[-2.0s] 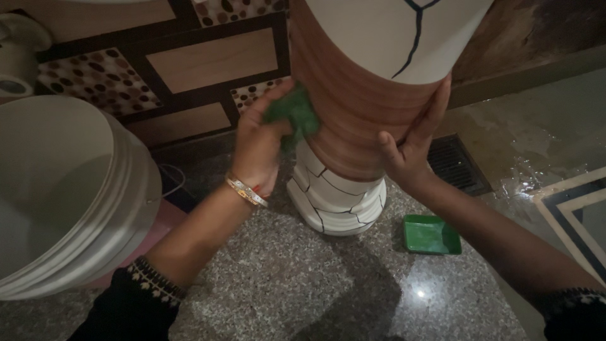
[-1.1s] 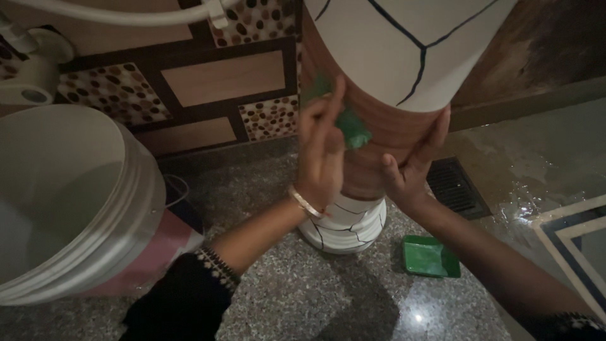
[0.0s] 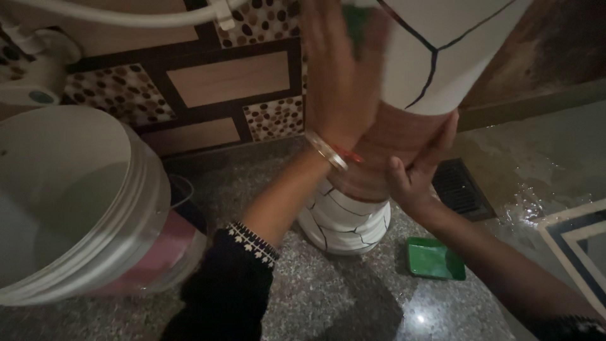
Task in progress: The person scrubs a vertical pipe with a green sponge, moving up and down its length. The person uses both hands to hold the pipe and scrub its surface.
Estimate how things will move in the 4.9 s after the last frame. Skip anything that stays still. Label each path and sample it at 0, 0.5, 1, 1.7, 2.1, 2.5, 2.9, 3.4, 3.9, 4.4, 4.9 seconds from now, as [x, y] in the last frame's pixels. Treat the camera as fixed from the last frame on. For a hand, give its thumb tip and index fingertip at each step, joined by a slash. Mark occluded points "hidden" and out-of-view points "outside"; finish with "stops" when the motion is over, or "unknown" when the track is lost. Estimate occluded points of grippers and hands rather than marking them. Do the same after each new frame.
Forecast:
green scrub sponge: [354, 23] hidden hidden hidden hidden [411, 140] [444, 49] [451, 46] [457, 43] [499, 66] [466, 89]
left hand: [377, 24]/outside [344, 148]/[310, 129] [329, 94]/[300, 75] [306, 177]/[309, 173] [337, 183]/[317, 180] [428, 162]/[364, 98] [394, 159]/[374, 37] [442, 69]/outside [385, 131]/[368, 74] [430, 141]/[384, 84] [441, 132]/[428, 85]
right hand: [393, 159]/[457, 119] [391, 159]/[456, 117] [394, 159]/[458, 119] [400, 157]/[460, 123] [395, 155]/[454, 122] [402, 154]/[453, 113] [409, 118]/[420, 66] outside [413, 100]/[464, 37] [458, 115]/[491, 66] [433, 99]/[395, 93]

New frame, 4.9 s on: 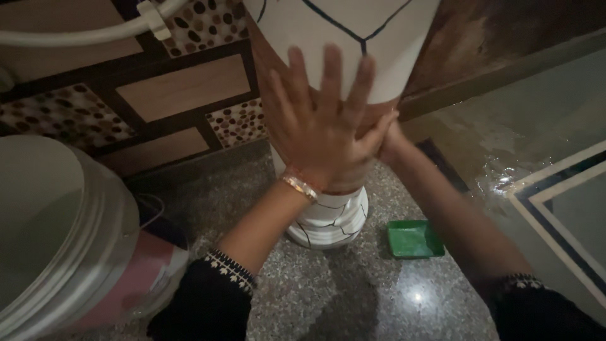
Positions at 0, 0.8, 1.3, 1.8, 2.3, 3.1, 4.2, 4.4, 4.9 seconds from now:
green scrub sponge: [404, 74] [376, 105] [322, 104] [320, 198] [402, 93] hidden hidden hidden hidden
left hand: [388, 117]/[358, 75] [347, 204]/[361, 184] [326, 224]/[339, 196] [359, 159]/[373, 133] [351, 190]/[355, 163] [351, 211]/[363, 191] [354, 225]/[360, 207] [350, 231]/[358, 213] [348, 236]/[354, 225]
right hand: [385, 86]/[351, 85] [357, 155]/[361, 109] [340, 154]/[326, 127] [343, 200]/[320, 203] [368, 143]/[400, 97] [353, 153]/[338, 149] [356, 192]/[357, 185] [352, 169]/[348, 172] [364, 184]/[353, 173]

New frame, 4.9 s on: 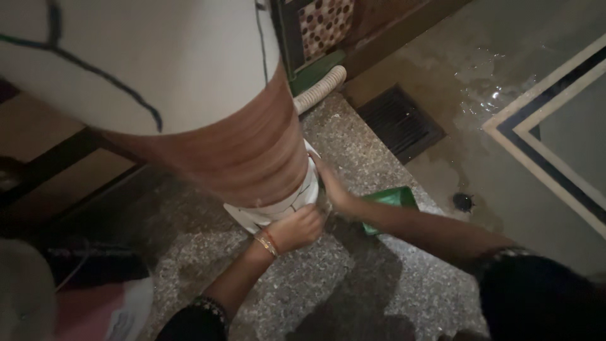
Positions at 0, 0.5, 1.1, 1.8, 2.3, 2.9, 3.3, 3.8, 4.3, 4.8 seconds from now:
green scrub sponge: hidden hidden hidden hidden hidden hidden [320, 211] [311, 195] [323, 201] hidden
left hand: [314, 231]/[318, 217] [289, 245]/[301, 235] [293, 210]/[310, 194] [300, 202]/[308, 177] [305, 211]/[313, 188] [292, 220]/[306, 200] [285, 227]/[304, 209] [268, 243]/[292, 227] [247, 261]/[269, 234] [222, 243]/[229, 219]
right hand: [322, 167]/[309, 155] [316, 133]/[294, 135] [319, 183]/[314, 177] [322, 162]/[313, 157] [316, 151]/[302, 153] [303, 141]/[293, 136] [321, 199]/[322, 180] [318, 172]/[308, 160] [328, 233]/[315, 201] [276, 249]/[249, 225]

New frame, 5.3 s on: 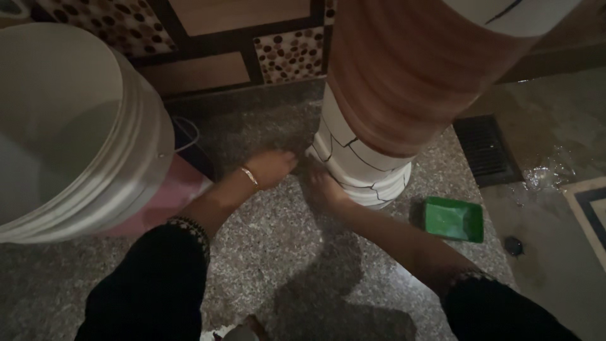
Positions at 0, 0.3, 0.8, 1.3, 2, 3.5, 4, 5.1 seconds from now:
green scrub sponge: hidden hidden hidden [393, 191] [383, 201] hidden hidden hidden
left hand: [282, 172]/[290, 165] [283, 175]/[290, 164] [305, 192]/[324, 186] [324, 200]/[341, 196] [345, 213]/[363, 195] [360, 203]/[389, 195] [361, 205]/[385, 195] [354, 205]/[381, 194]
right hand: [313, 194]/[311, 176] [320, 196]/[309, 178] [395, 216]/[359, 205] [369, 222]/[386, 187] [360, 205]/[404, 178] [390, 122]/[381, 114] [405, 161]/[408, 148] [407, 124]/[386, 124]

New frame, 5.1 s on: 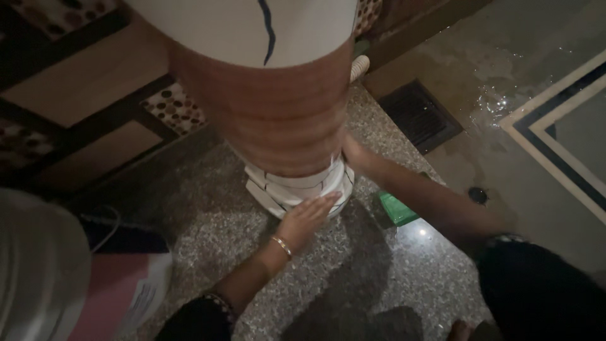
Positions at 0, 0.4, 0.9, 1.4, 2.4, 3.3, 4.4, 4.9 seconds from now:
green scrub sponge: hidden hidden hidden hidden hidden [344, 176] [342, 169] [319, 200]
left hand: [314, 221]/[335, 200] [316, 219]/[333, 197] [317, 221]/[331, 200] [320, 219]/[335, 200] [320, 221]/[328, 204] [325, 219]/[335, 201] [304, 227]/[324, 202] [297, 236]/[306, 216]
right hand: [334, 123]/[316, 129] [342, 133]/[323, 136] [353, 144]/[332, 140] [346, 152]/[333, 146] [344, 180]/[353, 171] [347, 161]/[337, 145] [346, 141]/[328, 132] [327, 182]/[340, 165]

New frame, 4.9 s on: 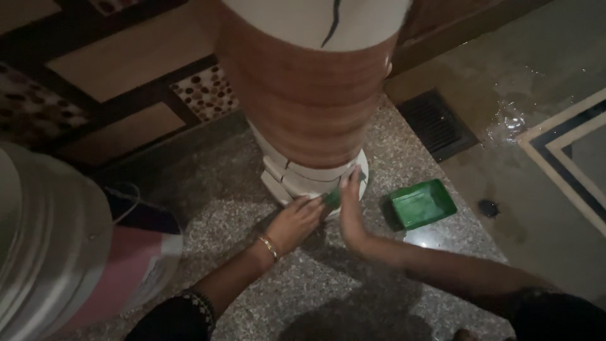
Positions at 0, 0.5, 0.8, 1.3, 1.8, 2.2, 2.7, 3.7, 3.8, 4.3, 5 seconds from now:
green scrub sponge: [335, 196] [320, 204] [280, 178] [283, 191] hidden hidden hidden hidden hidden hidden hidden
left hand: [308, 230]/[319, 212] [280, 224]/[295, 200] [256, 223]/[261, 195] [267, 215]/[263, 188] [278, 192]/[270, 197] [304, 202]/[281, 183] [306, 221]/[290, 188] [338, 215]/[278, 185] [337, 216]/[280, 184] [337, 218]/[279, 187] [332, 218]/[278, 186]
right hand: [346, 179]/[358, 166] [324, 241]/[307, 213] [297, 205]/[276, 182] [286, 220]/[279, 202] [272, 203]/[259, 180] [306, 235]/[296, 217] [347, 230]/[349, 196] [350, 135]/[342, 130] [354, 134]/[345, 132] [363, 177]/[368, 162] [345, 131]/[343, 131]

